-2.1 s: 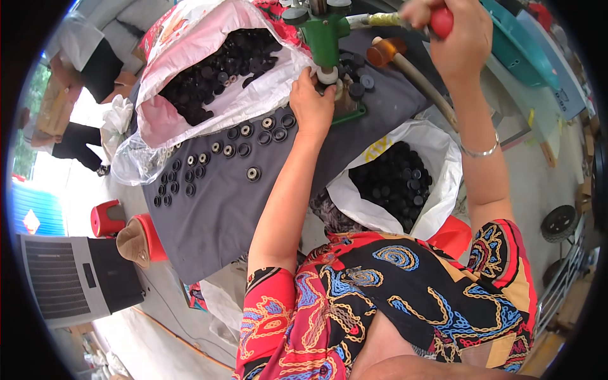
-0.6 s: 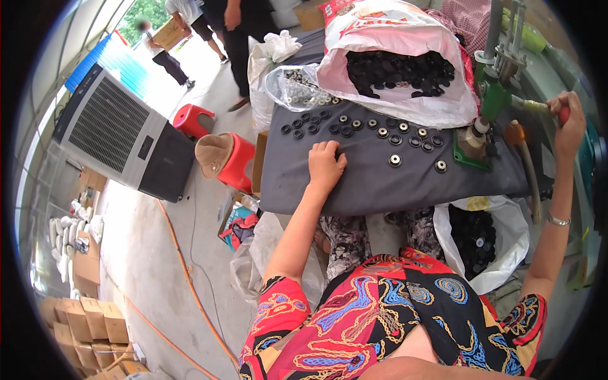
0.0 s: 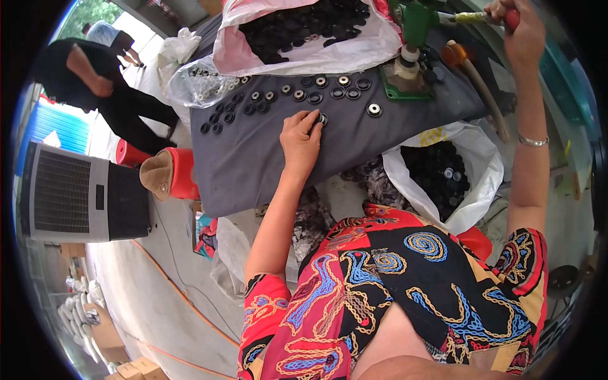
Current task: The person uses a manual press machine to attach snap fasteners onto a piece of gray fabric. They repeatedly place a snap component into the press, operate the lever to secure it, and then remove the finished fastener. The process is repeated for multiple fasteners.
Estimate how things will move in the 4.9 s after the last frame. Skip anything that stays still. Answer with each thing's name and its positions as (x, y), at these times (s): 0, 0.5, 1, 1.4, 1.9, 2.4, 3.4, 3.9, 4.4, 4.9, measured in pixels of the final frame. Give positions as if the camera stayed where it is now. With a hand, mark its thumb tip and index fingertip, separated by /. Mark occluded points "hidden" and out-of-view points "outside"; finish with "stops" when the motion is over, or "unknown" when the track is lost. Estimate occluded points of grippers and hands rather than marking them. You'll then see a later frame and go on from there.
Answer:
press lever with red knob: (470, 17) (472, 17) (465, 16) (468, 13) (471, 57) (473, 27) hidden hidden hidden hidden
black disc with metal center: (322, 120) (320, 119) (369, 86) (406, 64) hidden hidden hidden hidden hidden hidden
black round cap: (262, 107) (262, 107) (262, 107) (262, 107) (262, 107) (260, 110) (358, 105) (374, 110) (373, 108) (376, 104)
left hand: (320, 125)/(317, 111) (324, 128)/(324, 116) (363, 101)/(354, 76) (407, 73)/(396, 48) (403, 73)/(393, 49) (254, 116)/(255, 106) (365, 106)/(363, 92) (371, 117)/(373, 103) (371, 121)/(380, 107) (381, 111)/(378, 85)

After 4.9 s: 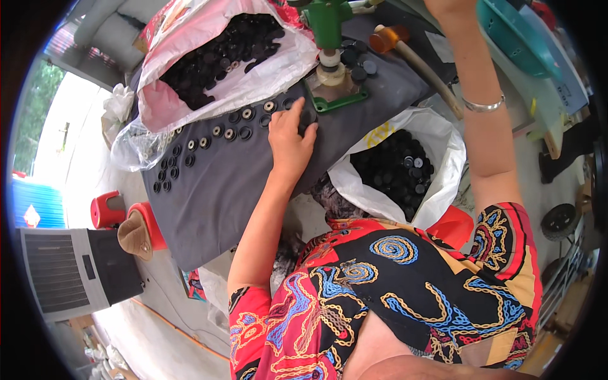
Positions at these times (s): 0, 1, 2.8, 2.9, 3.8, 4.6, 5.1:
press lever with red knob: hidden (390, 38) hidden outside outside outside (393, 40)
black disc with metal center: (230, 133) (230, 133) (230, 133) (230, 133) (236, 131) (328, 71) hidden
black round cap: (245, 133) (245, 133) hidden hidden (235, 130) (327, 70) hidden
left hand: (314, 127)/(304, 102) (312, 93)/(303, 72) (263, 147)/(254, 138) (253, 160)/(247, 151) (239, 135)/(232, 125) (335, 74)/(318, 55) (312, 87)/(305, 71)
right hand: outside (438, 79)/(425, 84) unknown

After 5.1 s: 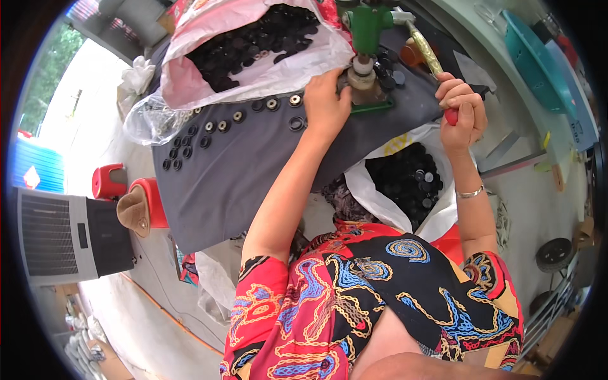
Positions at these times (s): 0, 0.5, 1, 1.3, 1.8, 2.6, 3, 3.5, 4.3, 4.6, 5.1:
press lever with red knob: (429, 57) (410, 19) (436, 26) (438, 25) (436, 25) (428, 20) (425, 16) (429, 20) (430, 14) (430, 14) (432, 35)
black disc with metal center: (272, 104) (272, 104) (272, 104) (272, 104) (272, 104) (272, 104) (272, 104) (277, 119) (357, 77) stops
black round cap: (296, 123) hidden hidden hidden hidden (270, 158) (269, 119) (277, 119) (356, 76) stops
left hand: (340, 89)/(335, 71) (253, 128)/(259, 108) (272, 123)/(275, 107) (282, 130)/(284, 113) (281, 136)/(284, 122) (275, 154)/(271, 144) (270, 124)/(268, 111) (277, 127)/(274, 114) (354, 87)/(343, 66) (360, 81)/(345, 60) (365, 79)/(347, 57)
right hand: (465, 102)/(451, 104) (432, 4)/(428, 16) outside/(445, 9) outside/(447, 9) outside/(445, 8) outside/(474, 5) outside/(469, 2) outside/(477, 6) outside outside (486, 53)/(470, 62)

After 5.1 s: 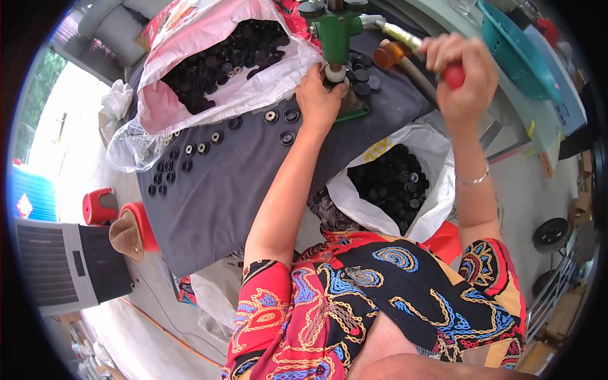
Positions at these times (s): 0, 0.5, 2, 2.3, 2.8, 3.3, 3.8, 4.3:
press lever with red knob: (404, 37) (398, 46) (399, 16) (399, 16) (398, 16) (408, 13) (367, 11) (381, 3)
black round cap: (292, 116) hidden (256, 130) (272, 114) (272, 113) (269, 116) (266, 118) (263, 121)
left hand: (342, 86)/(322, 66) (262, 126)/(269, 111) (262, 131)/(258, 120) (274, 118)/(269, 107) (275, 119)/(271, 108) (265, 121)/(263, 107) (265, 131)/(263, 123) (274, 121)/(268, 112)
right hand: (463, 51)/(446, 61) (419, 82)/(408, 93) outside outside outside outside outside outside

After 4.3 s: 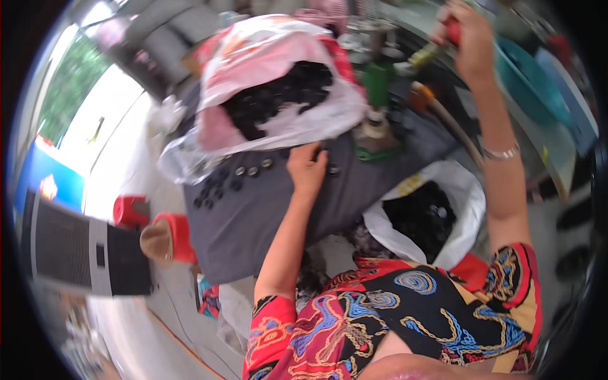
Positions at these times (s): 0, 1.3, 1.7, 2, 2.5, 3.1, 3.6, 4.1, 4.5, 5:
press lever with red knob: (423, 55) (439, 102) (433, 68) (431, 66) (434, 66) (438, 64) (436, 65) (434, 66) (435, 66) (438, 73)
black disc with metal center: (267, 163) (267, 163) (267, 163) (267, 163) (267, 163) (267, 163) (274, 161) (277, 159) (376, 130) (381, 122)
black round cap: (296, 154) (296, 154) (296, 154) (301, 157) (309, 161) (303, 168) (274, 162) (279, 160) (378, 130) (382, 122)
left hand: (326, 152)/(322, 143) (321, 149)/(322, 140) (297, 161)/(297, 152) (298, 160)/(305, 149) (310, 157)/(306, 156) (304, 166)/(304, 157) (277, 160)/(272, 151) (283, 160)/(278, 151) (377, 136)/(367, 118) (385, 126)/(372, 106)
right hand: (456, 9)/(447, 20) (474, 131)/(464, 139) (480, 34)/(471, 47) (480, 22)/(468, 36) (483, 22)/(470, 35) (483, 21)/(470, 32) (485, 23)/(471, 35) (478, 21)/(466, 34) (479, 21)/(465, 35) (480, 52)/(471, 63)

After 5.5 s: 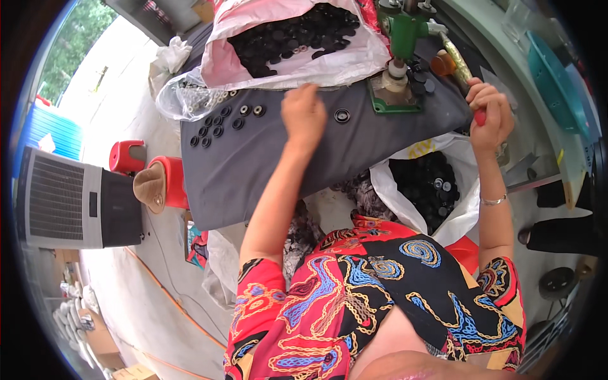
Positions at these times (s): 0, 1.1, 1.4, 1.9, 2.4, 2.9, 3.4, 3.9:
press lever with red knob: (458, 63) (461, 25) (458, 28) (453, 27) (455, 21) (464, 23) stops
black disc with metal center: (258, 110) (258, 110) (287, 120) (286, 117) hidden hidden hidden (385, 77)
black round cap: (342, 116) (315, 128) (286, 121) (287, 115) hidden hidden hidden (388, 75)
left hand: (314, 98)/(315, 84) (318, 130)/(320, 120) (288, 126)/(286, 114) (284, 119)/(282, 107) (278, 128)/(275, 116) (281, 127)/(278, 116) (358, 103)/(349, 81) (392, 83)/(376, 57)
right hand: (491, 97)/(480, 102) outside/(496, 4) outside/(496, 5) outside/(495, 6) outside/(476, 6) outside/(479, 8) outside outside/(489, 1)

